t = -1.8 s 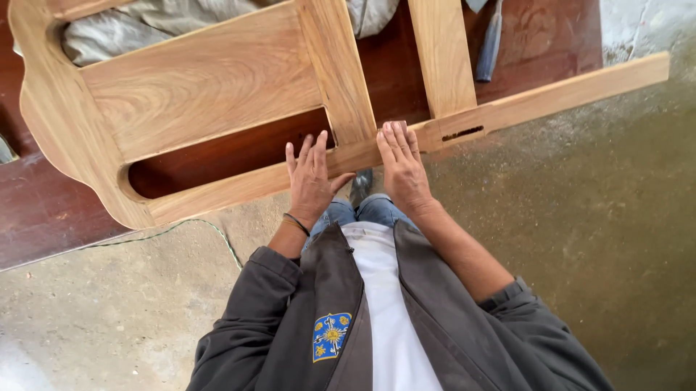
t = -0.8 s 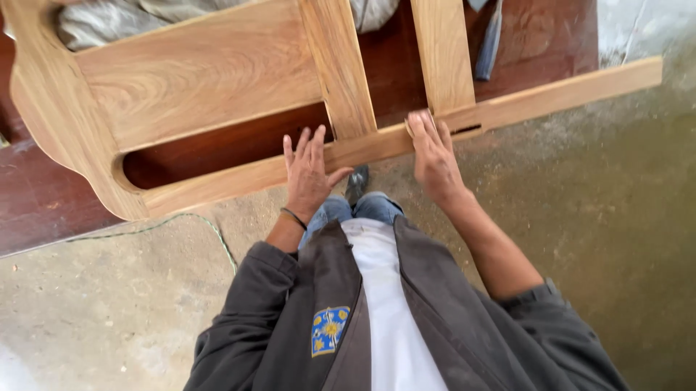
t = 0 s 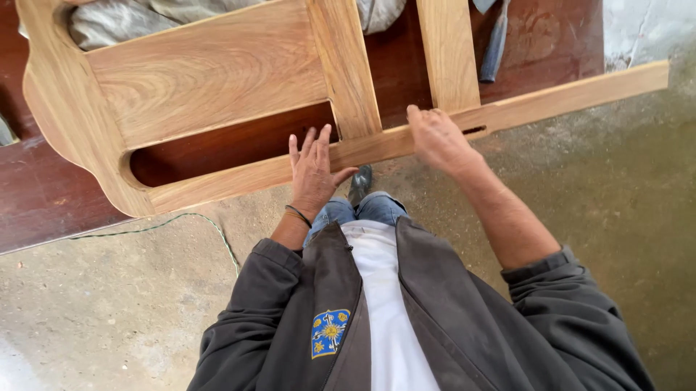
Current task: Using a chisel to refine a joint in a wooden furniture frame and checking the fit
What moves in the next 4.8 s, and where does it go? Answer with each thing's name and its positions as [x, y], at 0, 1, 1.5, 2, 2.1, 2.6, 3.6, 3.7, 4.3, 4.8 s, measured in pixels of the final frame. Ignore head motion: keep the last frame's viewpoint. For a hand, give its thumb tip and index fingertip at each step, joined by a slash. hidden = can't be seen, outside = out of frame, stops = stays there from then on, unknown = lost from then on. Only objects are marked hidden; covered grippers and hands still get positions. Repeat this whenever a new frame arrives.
folded reddish-brown sandpaper: hidden [399, 120] [400, 123] [390, 130] [388, 131] [433, 123] [368, 133] [335, 152] [234, 164] hidden
left hand: [362, 172]/[329, 125] [360, 172]/[329, 125] [360, 173]/[327, 125] [395, 197]/[386, 187] [361, 183]/[352, 165] [409, 177]/[400, 134] [325, 179]/[298, 146] [326, 180]/[307, 146] [184, 210]/[133, 187] [156, 216]/[96, 204]
right hand: [416, 138]/[408, 116] [381, 148]/[382, 118] [384, 143]/[385, 114] [406, 149]/[388, 129] [393, 159]/[374, 136] [444, 150]/[430, 128] [378, 158]/[359, 143] [354, 173]/[331, 159] [264, 178]/[233, 171] [179, 197]/[150, 191]

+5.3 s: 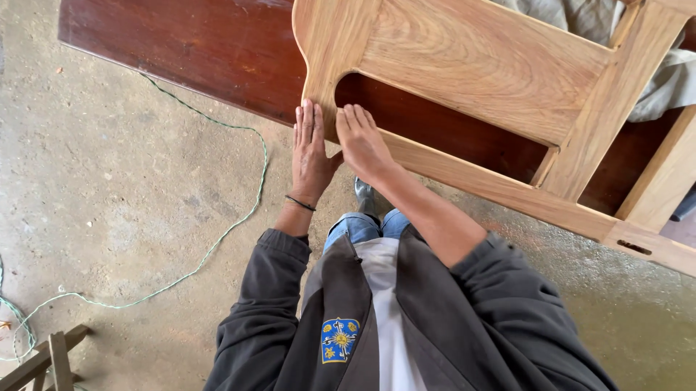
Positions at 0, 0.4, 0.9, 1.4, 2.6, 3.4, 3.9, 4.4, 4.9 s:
left hand: [356, 154]/[318, 107] [354, 155]/[317, 107] [351, 154]/[315, 108] [347, 157]/[315, 109] [351, 157]/[317, 111] [350, 156]/[315, 112] [347, 159]/[316, 112] [354, 156]/[321, 109] [346, 150]/[327, 118]
right hand: [353, 137]/[345, 116] [355, 138]/[342, 116] [351, 141]/[340, 115] [349, 136]/[338, 113] [355, 145]/[342, 125] [354, 139]/[340, 116] [351, 134]/[339, 113] [379, 144]/[363, 131] [363, 145]/[361, 126]

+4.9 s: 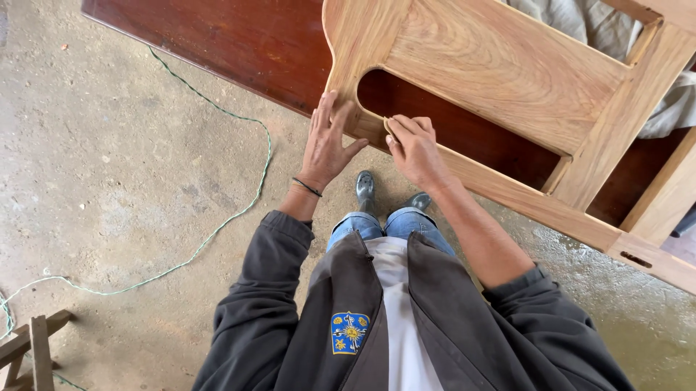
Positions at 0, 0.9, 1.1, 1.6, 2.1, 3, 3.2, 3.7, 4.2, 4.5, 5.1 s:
folded reddish-brown sandpaper: [390, 126] [364, 115] [381, 129] [366, 120] hidden hidden hidden hidden hidden hidden [546, 184]
left hand: [370, 142]/[355, 108] [366, 140]/[351, 101] [369, 141]/[350, 101] [366, 142]/[351, 102] [380, 149]/[372, 105] [339, 133]/[347, 105] [337, 133]/[347, 108] [336, 131]/[348, 107] [339, 130]/[353, 107] [402, 138]/[403, 122] [509, 190]/[511, 169]
right hand: [388, 138]/[388, 119] [366, 124]/[363, 112] [378, 130]/[373, 120] [372, 128]/[365, 110] [450, 159]/[449, 143] [378, 134]/[366, 108] [385, 140]/[375, 113] [498, 189]/[499, 168] [489, 186]/[486, 165] [532, 199]/[535, 180] [545, 199]/[544, 182]

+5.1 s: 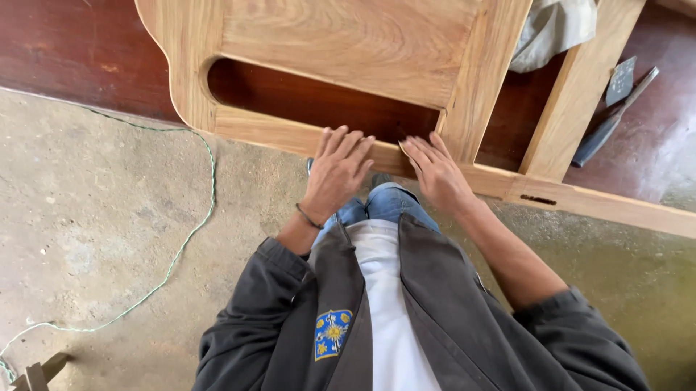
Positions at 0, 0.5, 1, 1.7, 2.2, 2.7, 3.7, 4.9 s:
chisel with dark blue handle: [611, 124] [611, 124] [611, 124] [611, 124] [611, 124] [611, 124] [611, 124] [538, 214]
folded reddish-brown sandpaper: [407, 148] [398, 152] [355, 137] [381, 144] [399, 149] [431, 143] [500, 128] [497, 132]
left hand: [371, 162]/[369, 140] [261, 140]/[225, 108] [249, 144]/[199, 108] [251, 151]/[183, 107] [255, 145]/[184, 103] [262, 144]/[193, 100] [453, 192]/[438, 151] [431, 154]/[429, 154]
right hand: [410, 164]/[404, 146] [393, 162]/[382, 148] [335, 150]/[325, 133] [238, 131]/[237, 126] [385, 158]/[378, 144] [393, 163]/[385, 144] [507, 146]/[531, 105] [563, 200]/[551, 189]

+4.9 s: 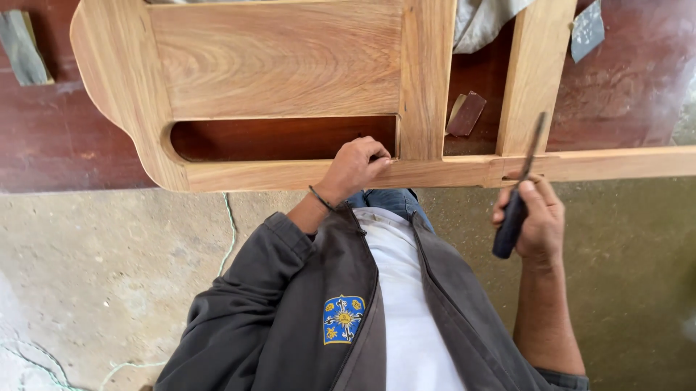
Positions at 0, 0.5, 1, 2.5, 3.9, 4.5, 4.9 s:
chisel with dark blue handle: [519, 193] [457, 219] [442, 213] [364, 217] [369, 216] [346, 205] [343, 194]
left hand: [390, 161]/[389, 160] [386, 156]/[392, 136] [387, 165]/[388, 161] [394, 161]/[394, 151] stops
right hand: [527, 184]/[514, 174] [442, 223]/[440, 199] [449, 227]/[429, 205] [364, 208]/[383, 189] [365, 208]/[386, 187] [344, 193]/[371, 180] [341, 178]/[370, 173]

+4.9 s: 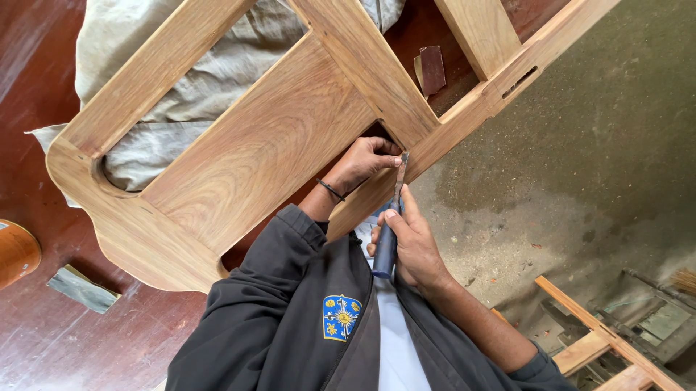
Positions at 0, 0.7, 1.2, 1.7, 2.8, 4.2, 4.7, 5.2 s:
chisel with dark blue handle: [393, 217] [396, 219] [455, 207] [445, 229] [468, 184] [415, 152] [419, 148] [418, 147]
left hand: [405, 162]/[402, 152] [404, 162]/[402, 152] [405, 149]/[399, 158] [399, 157]/[400, 153] [379, 183]/[387, 170] [407, 163]/[417, 159] [409, 159]/[420, 153] [411, 155]/[421, 147]
right hand: [386, 212]/[402, 186] [391, 221]/[403, 191] [458, 214]/[458, 185] [445, 225]/[438, 198] [467, 187]/[450, 168] [417, 150]/[402, 159] [430, 145]/[412, 150] [424, 144]/[410, 152]

